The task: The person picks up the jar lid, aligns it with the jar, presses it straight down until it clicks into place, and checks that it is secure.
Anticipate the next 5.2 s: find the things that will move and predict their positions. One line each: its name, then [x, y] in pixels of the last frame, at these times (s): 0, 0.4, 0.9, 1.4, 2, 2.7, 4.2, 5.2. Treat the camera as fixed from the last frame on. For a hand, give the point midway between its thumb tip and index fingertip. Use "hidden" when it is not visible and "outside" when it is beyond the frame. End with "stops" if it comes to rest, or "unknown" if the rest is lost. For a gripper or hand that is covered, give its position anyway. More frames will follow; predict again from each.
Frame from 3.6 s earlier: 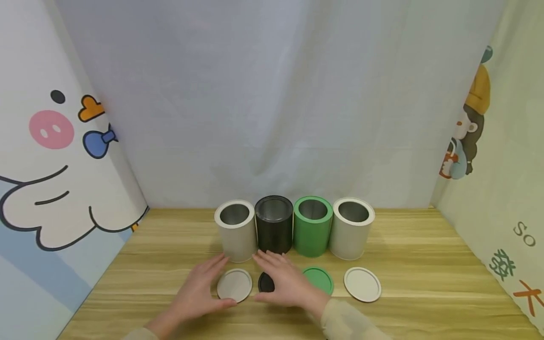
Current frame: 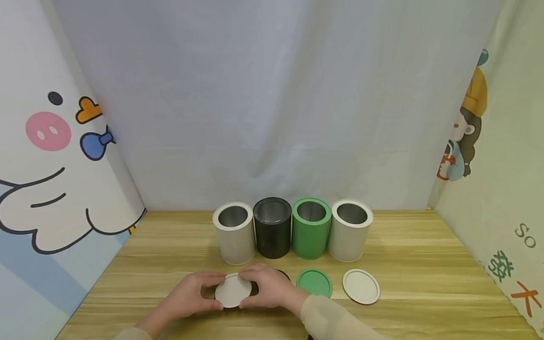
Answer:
white round jar lid: [233, 290] [234, 287] [235, 275] [234, 258] [233, 235] [232, 219] stops
left hand: [226, 285] [226, 281] [226, 269] [224, 254] [222, 235] [222, 219] [223, 214] [225, 214]
right hand: [239, 282] [240, 279] [241, 267] [241, 252] [242, 231] [242, 216] stops

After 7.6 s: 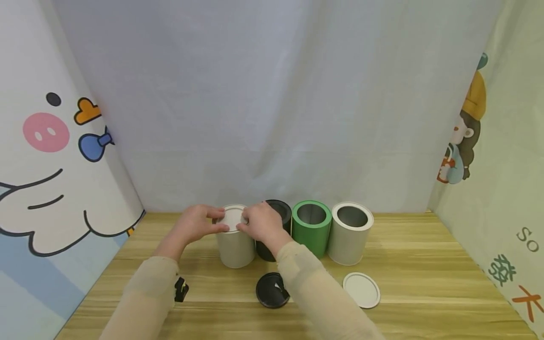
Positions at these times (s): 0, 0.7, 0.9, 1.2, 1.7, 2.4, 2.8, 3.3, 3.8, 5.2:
left hand: [227, 217] [227, 218] [226, 218] [226, 219] [227, 218] [227, 218] [226, 217] [232, 234] [243, 250] [265, 281]
right hand: [241, 224] [240, 223] [239, 221] [240, 220] [240, 221] [241, 221] [248, 229] [265, 238] [279, 249] [280, 280]

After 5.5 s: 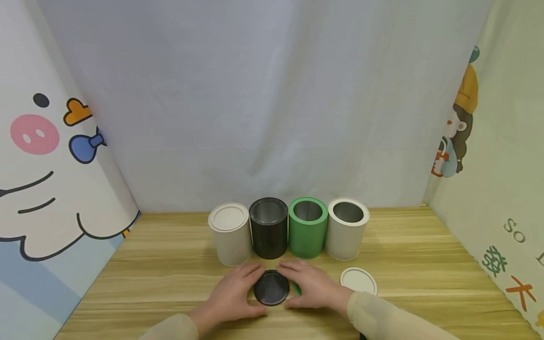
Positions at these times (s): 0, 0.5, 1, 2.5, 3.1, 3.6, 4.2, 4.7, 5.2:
black round jar lid: [271, 287] [272, 288] [272, 288] [275, 278] [276, 270] [277, 255] [275, 236] [274, 226] [272, 213]
left hand: [264, 280] [265, 282] [264, 281] [266, 272] [267, 265] [267, 251] [264, 234] [265, 224] [263, 212]
right hand: [276, 279] [276, 280] [275, 281] [278, 270] [280, 263] [281, 249] [282, 231] [282, 221] [280, 209]

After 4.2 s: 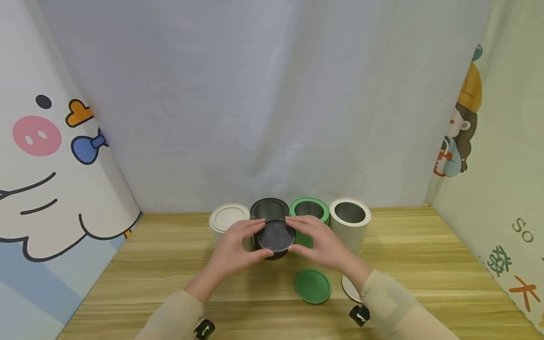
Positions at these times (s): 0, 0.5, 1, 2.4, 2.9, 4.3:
black round jar lid: [276, 236] [275, 226] [273, 214] stops
left hand: [266, 235] [266, 225] [264, 213] stops
right hand: [283, 231] [283, 221] [281, 210] [276, 206] [276, 207] [272, 208]

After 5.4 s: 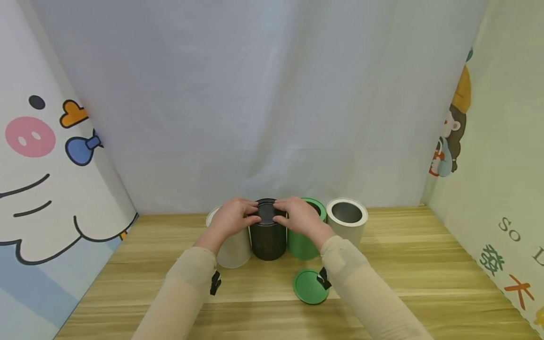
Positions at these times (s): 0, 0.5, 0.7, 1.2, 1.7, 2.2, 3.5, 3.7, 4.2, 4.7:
right hand: [270, 210] [270, 209] [270, 210] [270, 210] [273, 218] [272, 225] [274, 226] [273, 227] [277, 233] [295, 243]

